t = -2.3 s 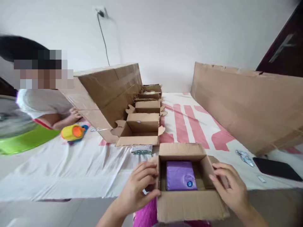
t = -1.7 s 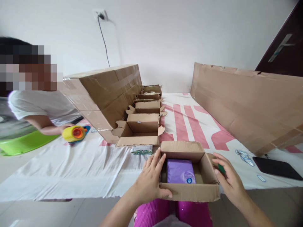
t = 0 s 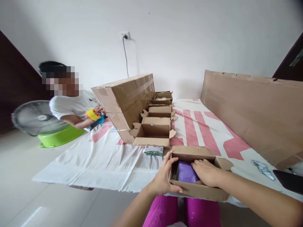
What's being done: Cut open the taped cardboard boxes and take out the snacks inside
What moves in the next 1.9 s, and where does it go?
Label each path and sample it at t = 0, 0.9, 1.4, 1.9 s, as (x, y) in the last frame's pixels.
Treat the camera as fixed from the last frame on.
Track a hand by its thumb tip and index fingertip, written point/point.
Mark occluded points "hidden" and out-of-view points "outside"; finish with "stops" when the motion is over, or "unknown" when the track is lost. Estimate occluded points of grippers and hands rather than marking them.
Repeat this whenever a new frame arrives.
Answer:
open small cardboard box: (196, 173) (197, 175) (197, 176) (190, 155)
purple tissue pack: (188, 173) (192, 172) (254, 162) hidden
left hand: (183, 197)/(178, 159) (183, 201)/(177, 160) (186, 200)/(192, 174) (170, 164)/(168, 161)
right hand: (196, 182)/(189, 169) (193, 162)/(194, 168) (264, 152)/(259, 155) unknown

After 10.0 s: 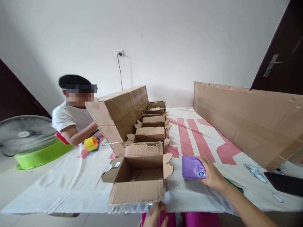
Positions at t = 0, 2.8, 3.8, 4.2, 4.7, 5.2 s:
open small cardboard box: (140, 173) (140, 173) (140, 173) (142, 171) (145, 172) (148, 171)
purple tissue pack: (194, 168) (145, 216) (137, 210) (139, 207) (134, 208) (141, 205)
left hand: (165, 212)/(167, 210) (139, 220)/(142, 201) (133, 219)/(132, 201) (135, 216)/(133, 201) (128, 216)/(127, 198) (136, 213)/(133, 197)
right hand: (200, 175)/(195, 156) (176, 204)/(172, 197) (151, 210)/(145, 192) (158, 212)/(155, 191) (163, 206)/(162, 193) (167, 192)/(166, 190)

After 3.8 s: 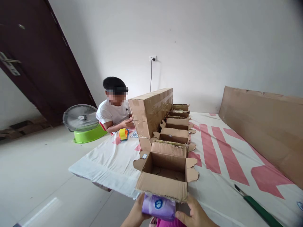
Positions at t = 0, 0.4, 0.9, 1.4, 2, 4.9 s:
open small cardboard box: (166, 169) (166, 169) (166, 171) (169, 171) (169, 172) (178, 148)
purple tissue pack: (159, 206) (160, 204) (155, 203) (162, 202) hidden (170, 168)
left hand: (155, 213)/(154, 195) (156, 210)/(155, 196) (150, 208)/(149, 190) (158, 208)/(155, 191) unknown
right hand: (177, 212)/(171, 191) (180, 217)/(177, 193) (183, 213)/(183, 199) (189, 199)/(188, 197) (188, 200)/(187, 199) (187, 169)/(188, 163)

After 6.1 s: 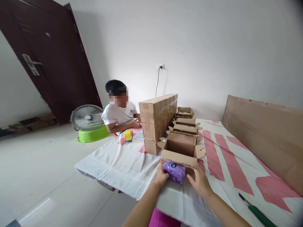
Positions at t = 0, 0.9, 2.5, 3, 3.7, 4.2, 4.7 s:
open small cardboard box: (181, 150) (181, 143) stops
small box sealed with yellowish tape: hidden (112, 146) (137, 166) (192, 194) (211, 197) (209, 198) (227, 203)
right hand: (189, 174)/(188, 165) (180, 162)/(184, 154) (183, 183)/(181, 178) (206, 177)/(201, 181) unknown

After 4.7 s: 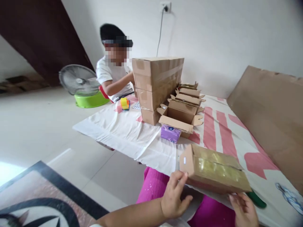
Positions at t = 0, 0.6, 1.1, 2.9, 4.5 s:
small box sealed with yellowish tape: (214, 170) (203, 163) (200, 161) (206, 164) (206, 164)
small white sticker label: (185, 160) hidden hidden (200, 199) hidden
left hand: (188, 196)/(187, 175) (176, 168)/(178, 160) (178, 163)/(176, 156) (201, 197)/(191, 195) (156, 118)/(152, 119)
right hand: (230, 194)/(235, 192) (226, 189)/(225, 187) (226, 196)/(226, 201) (195, 203)/(195, 197) (222, 198)/(221, 196)

